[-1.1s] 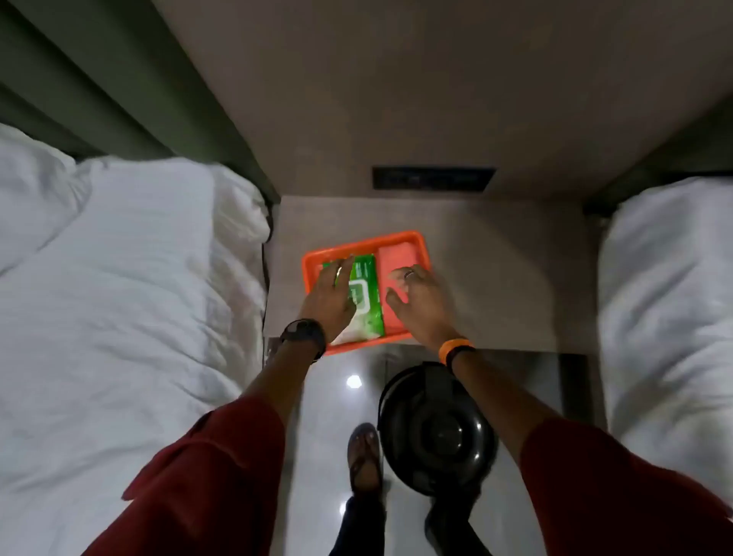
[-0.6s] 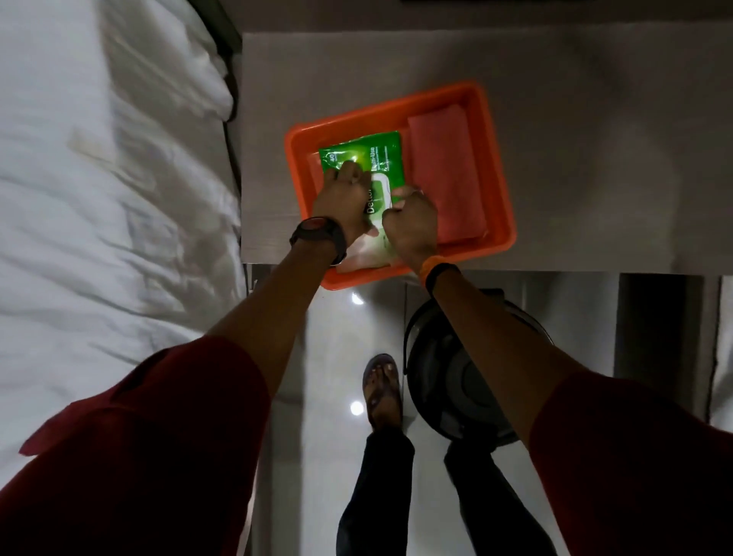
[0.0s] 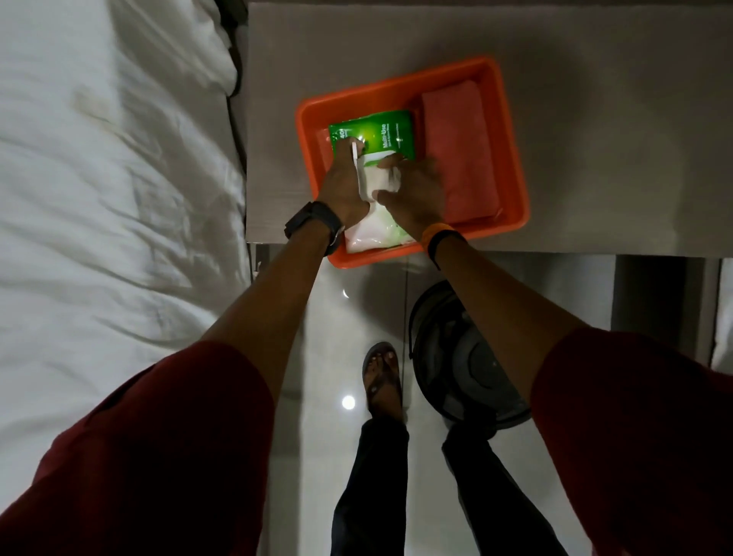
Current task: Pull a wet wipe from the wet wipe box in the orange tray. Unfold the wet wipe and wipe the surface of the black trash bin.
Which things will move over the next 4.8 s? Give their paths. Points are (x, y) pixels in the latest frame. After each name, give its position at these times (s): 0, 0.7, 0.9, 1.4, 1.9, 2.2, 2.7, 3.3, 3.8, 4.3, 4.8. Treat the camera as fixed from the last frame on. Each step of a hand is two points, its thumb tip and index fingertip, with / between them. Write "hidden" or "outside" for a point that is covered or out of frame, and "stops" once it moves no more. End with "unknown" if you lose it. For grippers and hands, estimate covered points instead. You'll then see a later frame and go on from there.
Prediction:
white wet wipe: (383, 180) (474, 218) (518, 243) (591, 291) (590, 304) (602, 312) (594, 337) (511, 332) (490, 307) (487, 311) (501, 317)
black trash bin: (476, 358) (476, 358) (476, 358) (476, 358) (476, 358) (476, 358) (471, 350) (455, 354) (430, 353) (431, 358) (437, 359)
left hand: (365, 206)/(358, 150) (396, 217)/(392, 183) (517, 241)/(520, 214) (583, 294)/(582, 279) (604, 305)/(602, 300) (590, 309)/(580, 286) (553, 393)/(565, 364) (479, 403)/(479, 376) (430, 407)/(440, 386) (421, 414)/(438, 391) (438, 406)/(450, 387)
right hand: (376, 195)/(384, 174) (478, 222)/(478, 210) (527, 241)/(521, 231) (611, 300)/(606, 279) (590, 320)/(612, 284) (611, 324)/(602, 312) (609, 335)/(605, 328) (499, 352)/(502, 326) (485, 315)/(482, 302) (491, 317)/(493, 304) (496, 325)/(497, 310)

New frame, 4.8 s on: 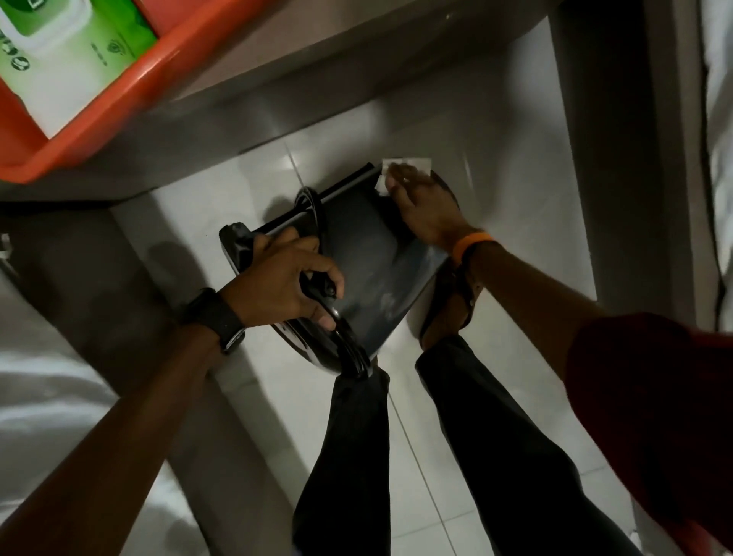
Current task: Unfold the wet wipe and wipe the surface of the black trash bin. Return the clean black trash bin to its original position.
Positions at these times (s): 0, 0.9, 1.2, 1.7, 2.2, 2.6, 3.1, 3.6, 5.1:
white wet wipe: (403, 174) (445, 161) (390, 202) (442, 138) (462, 154) (410, 227) (400, 247) (418, 231) (479, 274)
black trash bin: (341, 266) (376, 238) (373, 229) (365, 215) (369, 220) (359, 243) (337, 230) (344, 225) (377, 214)
left hand: (338, 328)/(340, 297) (323, 229)/(325, 203) (318, 218)/(319, 194) (422, 165)/(398, 186) (433, 149)/(397, 201) (369, 120)/(340, 172) (322, 86)/(297, 127) (323, 75)/(307, 114) (445, 304)/(467, 270)
right hand: (397, 187)/(398, 168) (449, 180)/(432, 173) (413, 229)/(387, 214) (439, 136)/(432, 133) (463, 158)/(457, 149) (429, 252)/(411, 226) (405, 282)/(391, 242) (420, 261)/(418, 221) (482, 278)/(476, 277)

